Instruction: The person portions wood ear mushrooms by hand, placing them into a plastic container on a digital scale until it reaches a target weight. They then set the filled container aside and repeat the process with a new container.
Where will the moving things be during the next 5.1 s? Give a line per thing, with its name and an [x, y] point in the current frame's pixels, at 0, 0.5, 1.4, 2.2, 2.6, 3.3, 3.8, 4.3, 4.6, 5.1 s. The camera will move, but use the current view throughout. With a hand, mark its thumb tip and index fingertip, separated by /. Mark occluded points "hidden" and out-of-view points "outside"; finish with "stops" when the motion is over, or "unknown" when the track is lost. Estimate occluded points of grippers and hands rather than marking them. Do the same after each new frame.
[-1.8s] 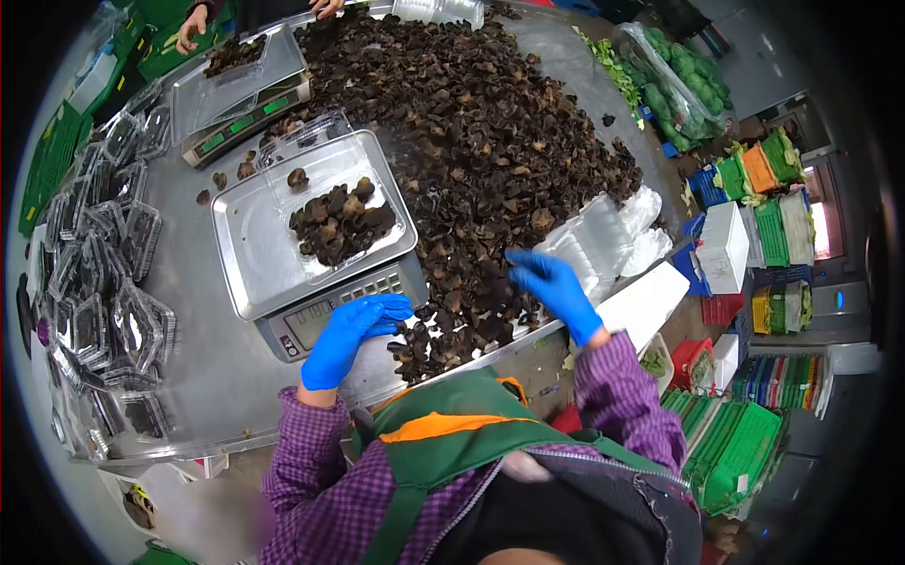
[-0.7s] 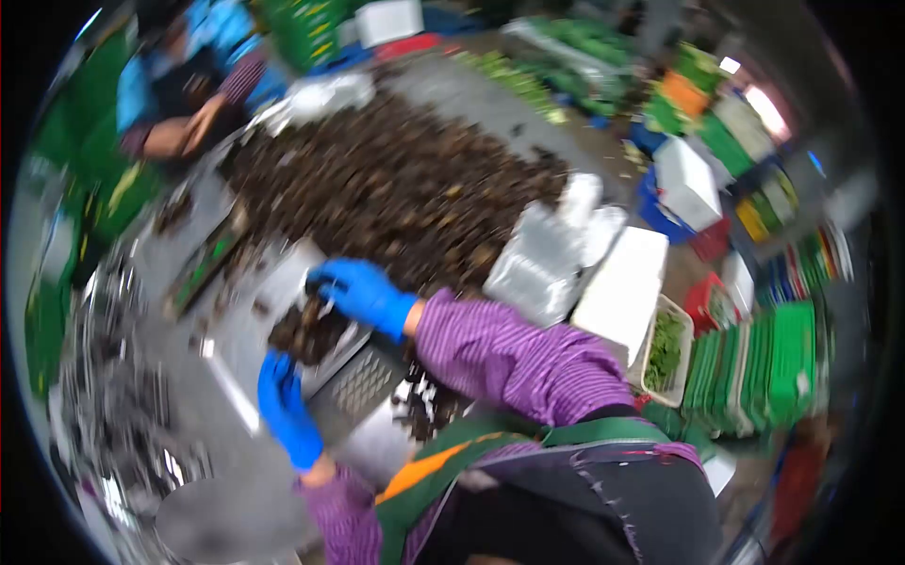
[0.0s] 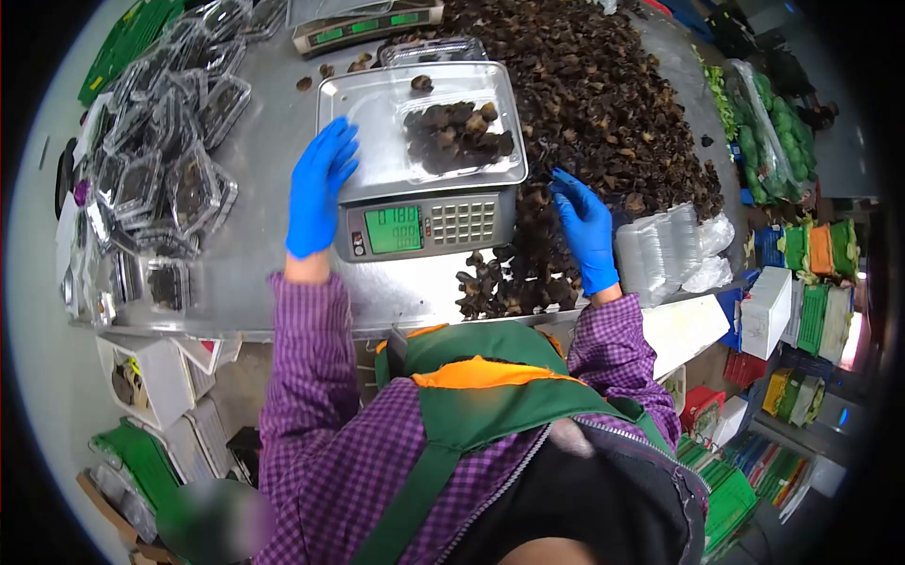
clear plastic clamshell container: hidden hidden hidden hidden [691, 206] [425, 129] [425, 146] [430, 133] [418, 109] [419, 121]
handful of wood ear mushrooms: hidden hidden hidden hidden hidden hidden hidden [558, 118] [576, 113] [424, 143]
left hand: [328, 141]/[342, 122] [370, 70]/[381, 68] [403, 169]/[390, 135] [381, 121]/[373, 107] [421, 118]/[411, 109] [158, 163]/[158, 153] [375, 156]/[354, 131] [399, 148]/[369, 112] [392, 140]/[368, 102] [398, 139]/[388, 108]
right hand: [558, 196]/[559, 173] [474, 176]/[466, 143] [518, 159]/[513, 160] [641, 282]/[647, 270] [664, 250]/[669, 241] [460, 191]/[452, 138] [572, 121]/[613, 77] [567, 129]/[572, 101] [577, 120]/[587, 91] [443, 163]/[429, 95]

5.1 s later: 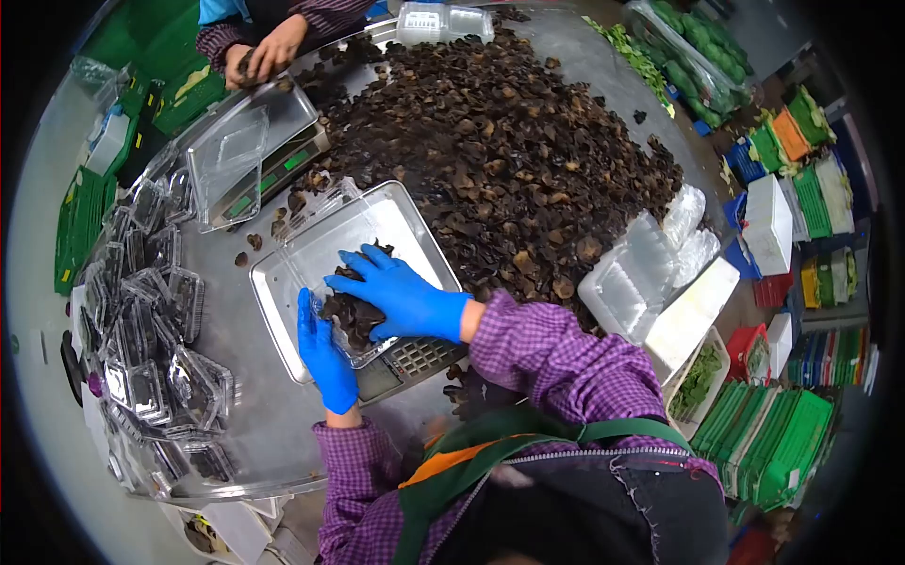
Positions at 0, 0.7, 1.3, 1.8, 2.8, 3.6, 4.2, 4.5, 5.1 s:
clear plastic clamshell container: [344, 282] [354, 277] [354, 277] [354, 277] [354, 277] [362, 289] [360, 288] [358, 291] [352, 297]
left hand: [329, 321]/[308, 292] [309, 320]/[294, 302] [341, 356]/[323, 328] [446, 382]/[431, 358] [378, 465]/[363, 453] [307, 296]/[285, 268] [327, 353]/[314, 320] [317, 347]/[306, 323] [268, 349]/[264, 328]
right hand: [376, 328]/[331, 278] [431, 164]/[436, 153] [577, 259]/[578, 248] [710, 238]/[716, 232] [511, 289]/[497, 261] [431, 279]/[426, 296] [415, 297]/[415, 297] [445, 302]/[442, 288] [617, 324]/[616, 309]

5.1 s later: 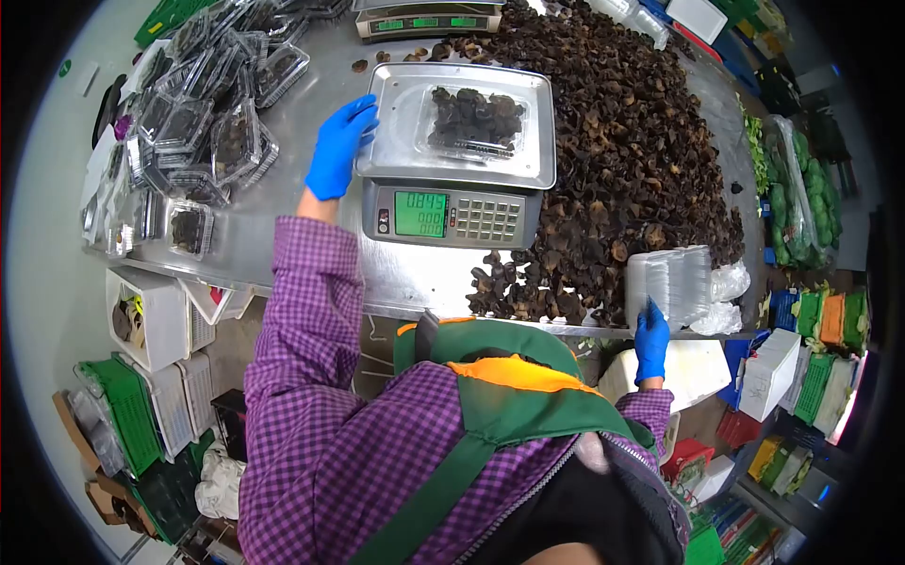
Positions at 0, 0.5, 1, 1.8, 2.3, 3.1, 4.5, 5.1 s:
clear plastic clamshell container: [474, 121] [467, 119] [200, 39] hidden hidden hidden hidden hidden
clear plastic clamshell container: hidden hidden [667, 286] [628, 224] [456, 87] [451, 109] [476, 108] [481, 110]
handful of wood ear mushrooms: [475, 119] [470, 118] [198, 40] hidden hidden hidden hidden hidden
handful of wood ear mushrooms: hidden hidden hidden hidden hidden [640, 142] [484, 121] [484, 121]
left hand: [370, 112]/[372, 101] [450, 103]/[440, 107] [198, 74]/[194, 67] [607, 196]/[625, 163] [439, 96]/[426, 74] [426, 136]/[409, 105] [450, 138]/[428, 98] [440, 129]/[433, 97]
right hand: [643, 314]/[648, 302] [677, 304]/[683, 299] [690, 295]/[686, 302] [679, 322]/[691, 303] [638, 313]/[657, 295] [641, 146]/[657, 135] [581, 130]/[581, 117] [552, 98]/[545, 88]

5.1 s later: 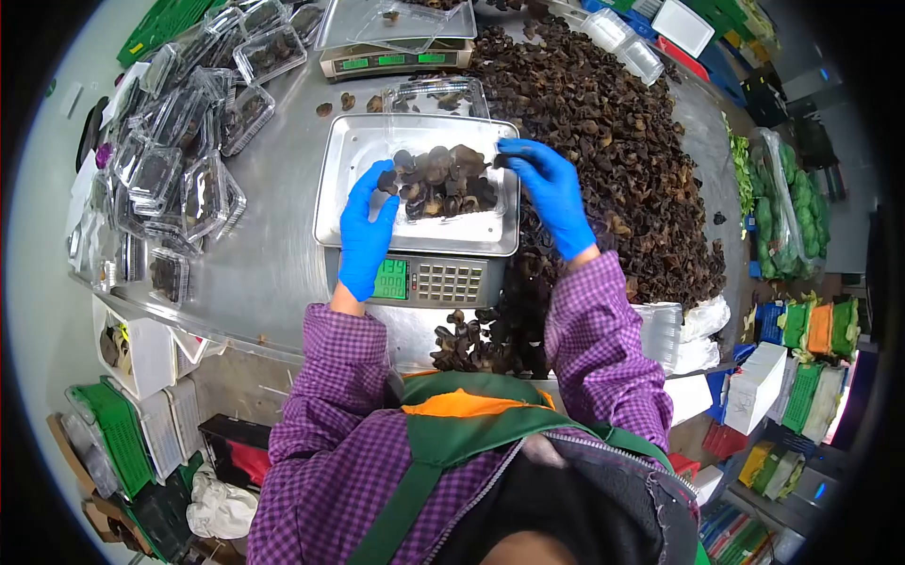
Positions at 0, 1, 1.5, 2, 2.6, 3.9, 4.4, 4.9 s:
clear plastic clamshell container: [443, 167] [442, 163] [442, 163] [443, 186] [442, 183] hidden hidden hidden
clear plastic clamshell container: hidden hidden hidden hidden hidden [412, 175] [403, 145] [447, 175]
left hand: [394, 201]/[385, 166] [383, 225]/[378, 196] [394, 161]/[382, 139] [394, 206]/[379, 168] [357, 200]/[354, 175] [158, 125]/[153, 104] [371, 154]/[364, 127] [408, 196]/[399, 150]
right hand: [513, 164]/[506, 153] [556, 233]/[553, 222] [564, 230]/[571, 211] [503, 198]/[495, 202] [594, 315]/[620, 294] [482, 245]/[485, 206] [568, 228]/[611, 208] [579, 218]/[587, 197]

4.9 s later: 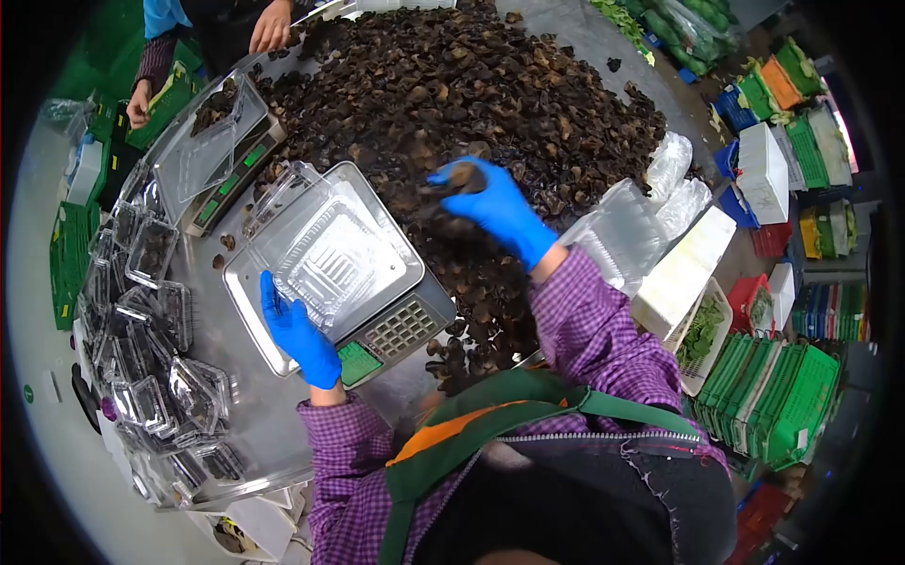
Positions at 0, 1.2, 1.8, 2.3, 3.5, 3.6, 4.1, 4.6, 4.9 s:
handful of wood ear mushrooms: [455, 184] [341, 266] [341, 266] [341, 266] [325, 282] [327, 280] [334, 273] stops
left hand: [302, 304]/[267, 276] [297, 321]/[274, 299] [317, 359]/[297, 330] [330, 354]/[308, 328] [333, 314]/[282, 297] [336, 311]/[295, 290] [273, 357]/[253, 344] [259, 332]/[237, 320] [279, 308]/[266, 292]
right hand: [444, 205]/[439, 178] [442, 144]/[443, 136] [694, 205]/[692, 206] [664, 143]/[662, 141] [341, 296]/[316, 282] [336, 292]/[300, 276] [388, 220]/[371, 204] [413, 290]/[396, 276] [360, 316]/[339, 300]

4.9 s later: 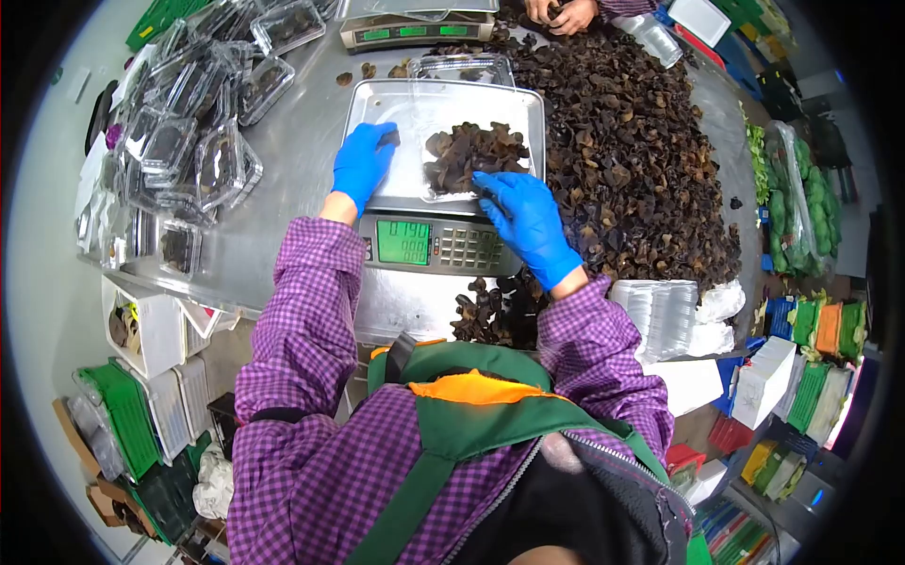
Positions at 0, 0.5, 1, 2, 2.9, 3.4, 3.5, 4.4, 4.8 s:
clear plastic clamshell container: [472, 141] [472, 139] [474, 156] [486, 161] [443, 143] hidden hidden hidden hidden
clear plastic clamshell container: hidden hidden hidden hidden [565, 127] [423, 117] [447, 120] [479, 136] [498, 142]
handful of wood ear mushrooms: [477, 157] [477, 157] [476, 152] [486, 159] [446, 142] hidden hidden hidden hidden
handful of wood ear mushrooms: hidden hidden hidden hidden hidden hidden hidden [635, 192] [537, 130]
left hand: [392, 147]/[392, 126] [430, 112]/[400, 89] [422, 184]/[407, 141] [367, 188]/[363, 162] [416, 129]/[406, 111] [173, 105]/[163, 102] [184, 118]/[181, 109] [436, 160]/[422, 121] [459, 170]/[448, 122]
right hand: [484, 204]/[481, 177] [504, 203]/[501, 172] [539, 180]/[530, 178] [613, 323]/[625, 319] [558, 208]/[553, 184] [476, 187]/[473, 143] [505, 182]/[509, 140] [630, 190]/[639, 179] [536, 154]/[553, 118]

